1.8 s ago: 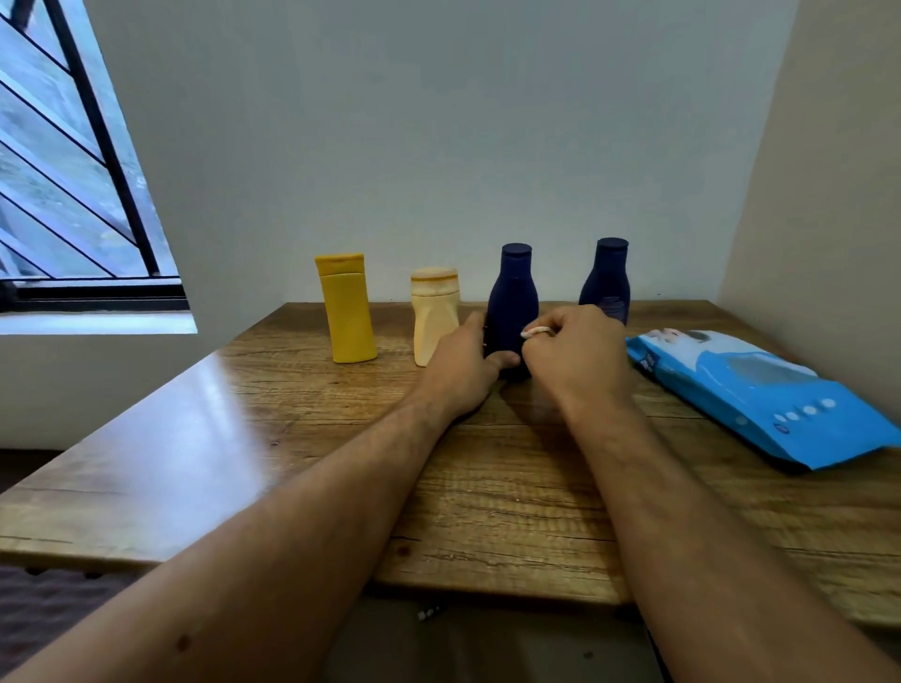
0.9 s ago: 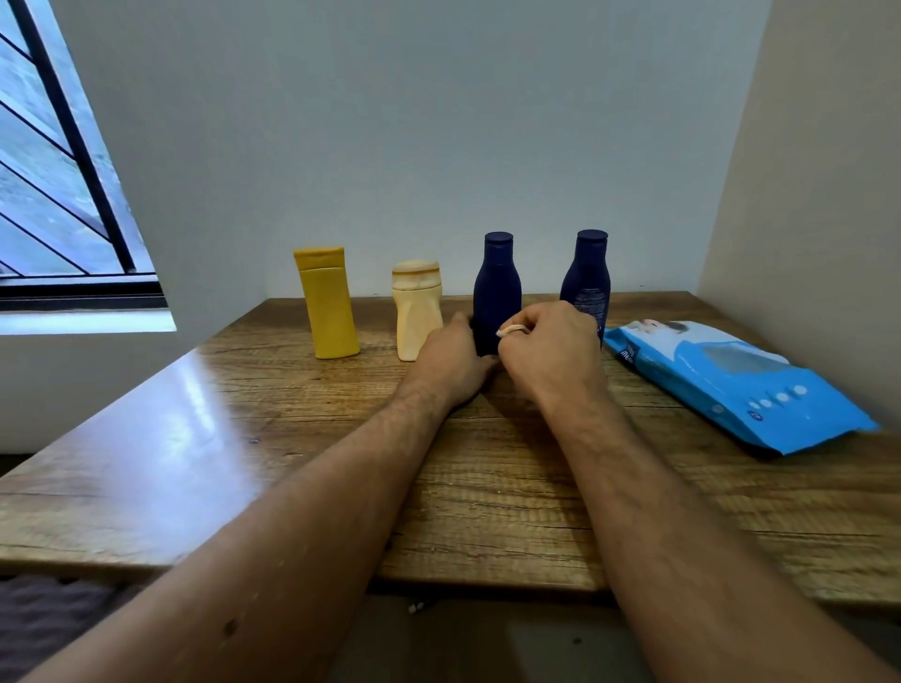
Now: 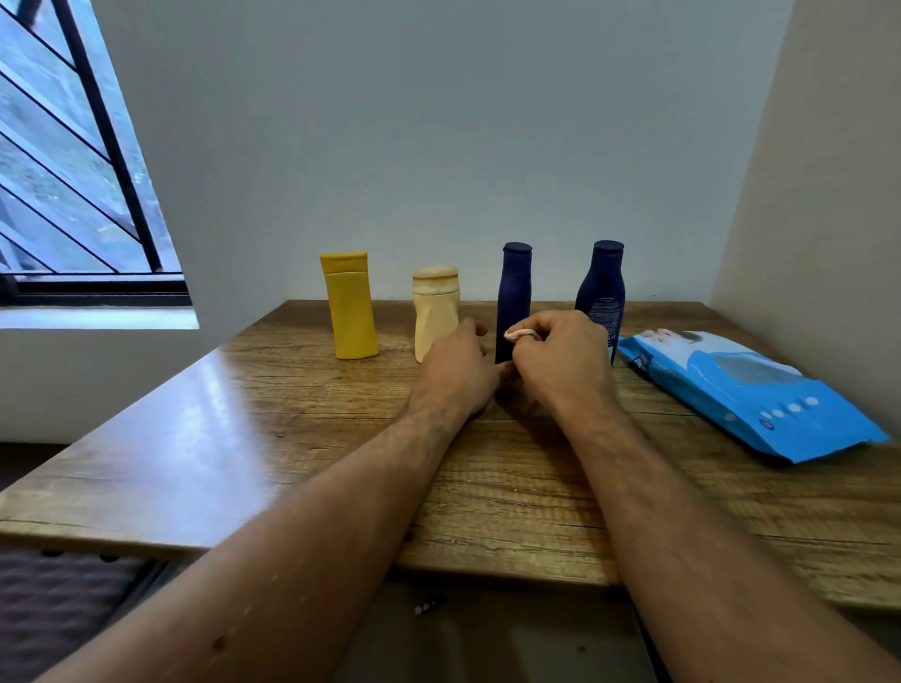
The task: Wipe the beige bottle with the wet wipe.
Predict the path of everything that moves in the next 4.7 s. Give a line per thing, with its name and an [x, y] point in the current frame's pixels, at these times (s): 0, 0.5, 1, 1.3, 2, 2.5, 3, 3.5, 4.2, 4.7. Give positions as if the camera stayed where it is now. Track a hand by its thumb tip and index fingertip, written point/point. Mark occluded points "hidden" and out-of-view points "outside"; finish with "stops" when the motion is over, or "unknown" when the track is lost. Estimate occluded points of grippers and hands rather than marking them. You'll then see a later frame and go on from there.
dark blue bottle: [514, 303] [517, 302] [492, 292] stops
beige bottle: [436, 314] [436, 314] [436, 314] [437, 309] [397, 339] [387, 333] [389, 333] [392, 336] [401, 346] [405, 346]
white wet wipe: [521, 334] [522, 330] [497, 339] [502, 330] [430, 285] [409, 343] [397, 357] [391, 363] [395, 326] [417, 296]
left hand: [512, 356]/[485, 326] [505, 351]/[495, 337] [469, 335]/[421, 296] [475, 315]/[389, 295] [433, 347]/[401, 316] [353, 301]/[406, 310] [359, 296]/[411, 310] [369, 298]/[416, 313] [384, 306]/[428, 317] [378, 291]/[436, 310]
right hand: [524, 338]/[508, 329] [524, 334]/[510, 323] [497, 340]/[485, 332] [508, 330]/[491, 319] [434, 283]/[414, 271] [413, 343]/[400, 329] [398, 352]/[390, 338] [389, 358]/[380, 346] [399, 328]/[391, 308] [427, 304]/[420, 278]

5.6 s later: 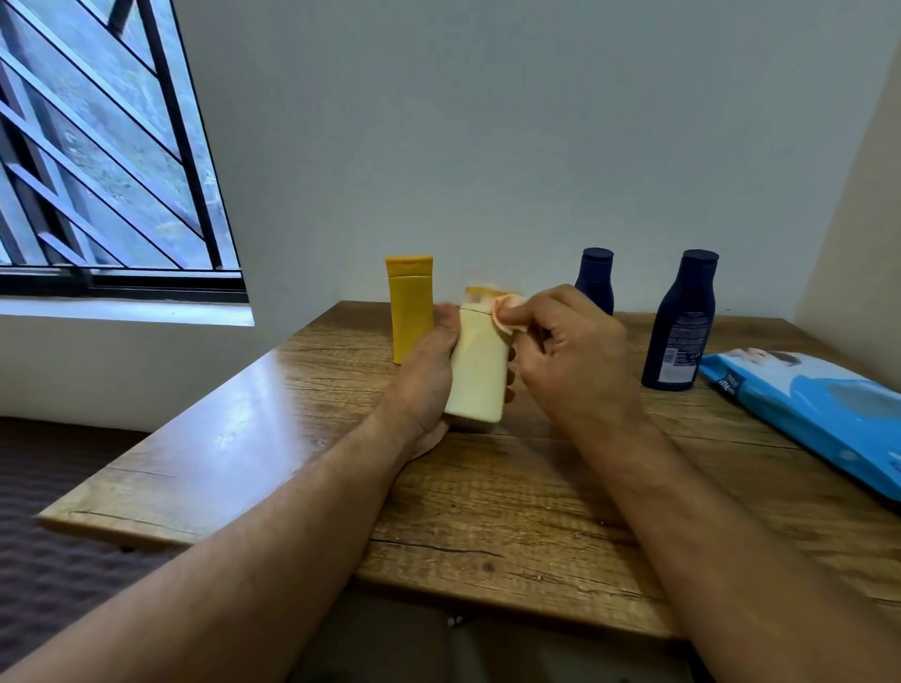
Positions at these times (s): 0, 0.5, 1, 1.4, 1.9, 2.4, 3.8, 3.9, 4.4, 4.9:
beige bottle: [481, 356] [481, 361] [472, 351] [467, 349] [463, 342] [468, 355] [457, 343] [477, 353] [469, 351] [453, 346]
white wet wipe: [504, 317] [481, 340] [487, 330] [464, 364] [457, 368] [473, 327] [459, 397] [472, 365] [470, 361] [457, 376]
left hand: [451, 301]/[505, 322] [454, 303]/[501, 325] [455, 312]/[473, 316] [452, 320]/[473, 321] [457, 291]/[492, 328] [441, 285]/[513, 323] [420, 302]/[469, 323] [442, 306]/[485, 329] [452, 315]/[466, 321] [435, 314]/[464, 333]
right hand: [518, 323]/[510, 305] [492, 341]/[477, 319] [495, 330]/[480, 310] [469, 364]/[456, 351] [461, 374]/[452, 360] [487, 329]/[476, 311] [472, 398]/[451, 387] [486, 361]/[468, 345] [483, 360]/[466, 346] [463, 381]/[452, 366]

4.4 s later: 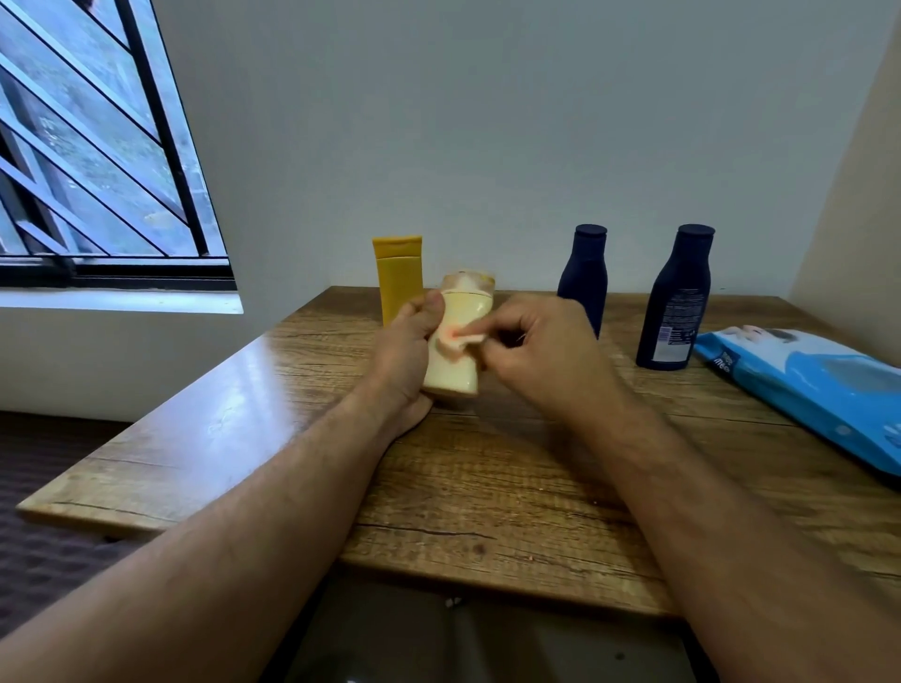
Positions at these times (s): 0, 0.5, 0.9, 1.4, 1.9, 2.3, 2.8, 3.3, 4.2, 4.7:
beige bottle: [459, 332] [443, 328] [454, 338] [435, 327] [442, 332] [459, 339] [442, 311] [458, 320] [475, 324] [468, 319]
white wet wipe: [459, 341] [445, 356] [446, 353] [443, 365] [452, 362] [463, 319] [479, 303] [465, 325] [491, 287] [490, 292]
left hand: [441, 295]/[456, 302] [424, 295]/[454, 314] [448, 272]/[497, 314] [431, 290]/[474, 293] [423, 293]/[478, 305] [437, 293]/[482, 304] [453, 339]/[456, 295] [461, 342]/[477, 311] [470, 355]/[483, 309] [473, 352]/[480, 307]
right hand: [473, 340]/[455, 325] [451, 361]/[440, 346] [454, 361]/[439, 342] [445, 367]/[433, 354] [459, 358]/[444, 348] [477, 317]/[461, 302] [497, 301]/[481, 281] [475, 322]/[465, 302] [499, 293]/[489, 271] [499, 298]/[489, 281]

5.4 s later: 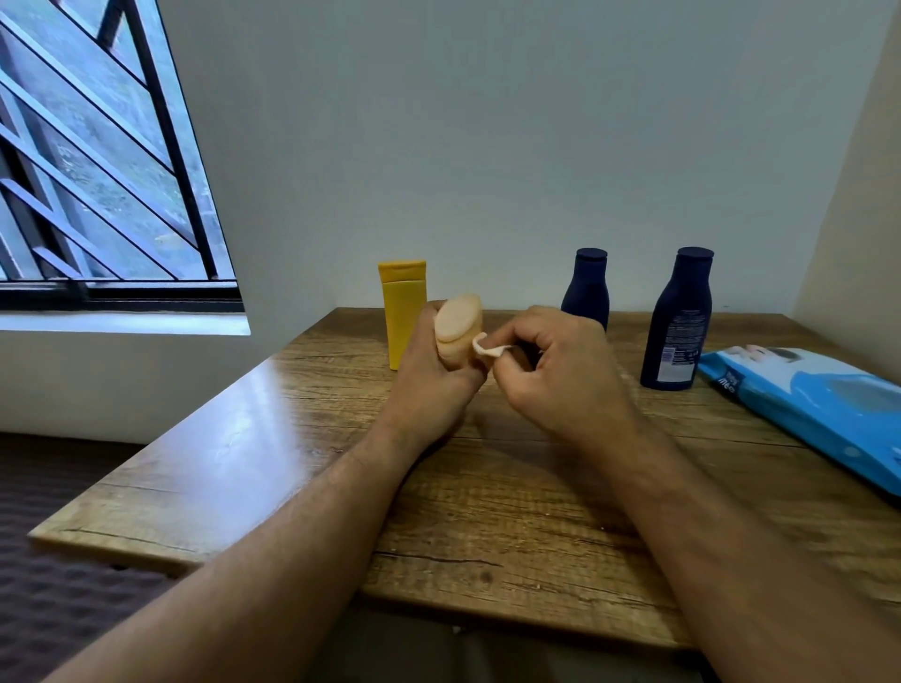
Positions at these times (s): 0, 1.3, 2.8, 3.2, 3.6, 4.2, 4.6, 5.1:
beige bottle: [459, 334] [487, 344] [478, 331] stops
white wet wipe: [489, 348] [521, 302] [507, 323] [500, 326] [501, 327] [502, 338] [493, 340] [508, 321]
left hand: [493, 361]/[473, 313] [517, 367]/[487, 332] [498, 354]/[499, 325] [501, 354]/[501, 329] [505, 357]/[505, 331] [503, 357]/[503, 327] [505, 361]/[505, 334] [500, 359]/[500, 327]
right hand: [492, 348]/[479, 340] [533, 302]/[519, 296] [510, 324]/[504, 305] [501, 327]/[497, 307] [509, 324]/[503, 308] [504, 340]/[495, 323] [501, 337]/[493, 324] [512, 324]/[509, 303]

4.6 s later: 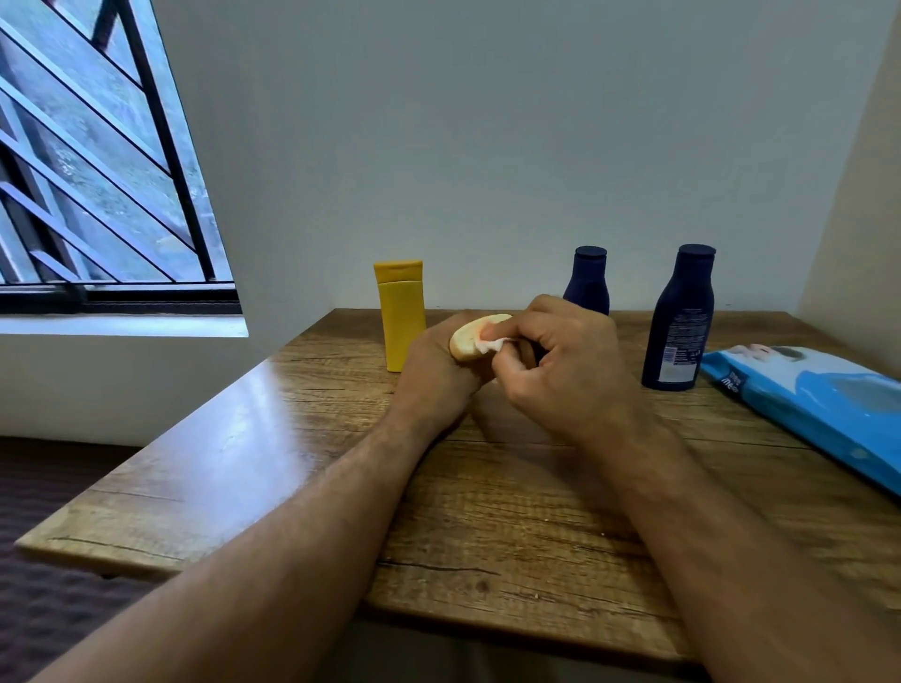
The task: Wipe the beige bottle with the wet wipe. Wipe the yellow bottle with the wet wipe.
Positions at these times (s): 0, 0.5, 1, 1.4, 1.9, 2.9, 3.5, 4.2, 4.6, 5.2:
beige bottle: [473, 339] [471, 332] [475, 327] [470, 315] [481, 326] [478, 348] [485, 330] [434, 317] stops
white wet wipe: [490, 342] [505, 322] [523, 310] [500, 341] [516, 304] [495, 326] [506, 330] [509, 336] [456, 307] [426, 302]
left hand: [503, 362]/[503, 335] [498, 361]/[498, 329] [508, 358]/[503, 318] [476, 317]/[451, 283] [487, 356]/[498, 303] [515, 359]/[503, 321] [488, 353]/[469, 320] [474, 373]/[445, 343] [431, 338]/[376, 305] [439, 312]/[369, 287]
right hand: [499, 339]/[490, 325] [509, 326]/[506, 304] [530, 309]/[522, 291] [508, 339]/[494, 326] [528, 312]/[517, 291] [506, 327]/[494, 307] [519, 330]/[505, 315] [523, 339]/[505, 322] [471, 308]/[453, 294] [440, 306]/[428, 289]

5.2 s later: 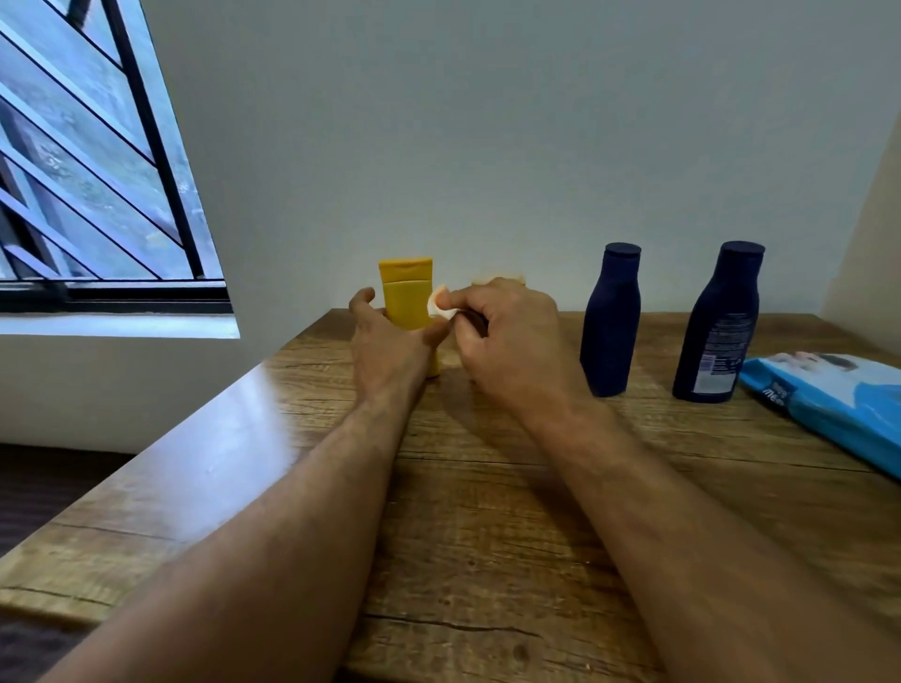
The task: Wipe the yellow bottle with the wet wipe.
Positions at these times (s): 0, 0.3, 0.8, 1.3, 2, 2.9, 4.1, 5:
yellow bottle: [410, 311] [404, 314] [378, 374] [388, 389] [377, 392] [393, 396] [379, 389] [386, 387]
white wet wipe: [439, 304] [452, 297] [446, 308] [398, 384] [379, 439] [413, 330] [397, 396] [413, 327]
left hand: [449, 314]/[371, 287] [447, 324]/[398, 302] [452, 378]/[422, 344] [371, 325]/[419, 314] [374, 324]/[419, 311] [380, 324]/[436, 342] [416, 317]/[423, 340] [391, 321]/[434, 327]
right hand: [455, 309]/[441, 290] [473, 304]/[452, 284] [462, 317]/[443, 291] [401, 377]/[388, 369] [393, 433]/[368, 428] [418, 334]/[410, 320] [407, 397]/[393, 396] [423, 330]/[404, 317]

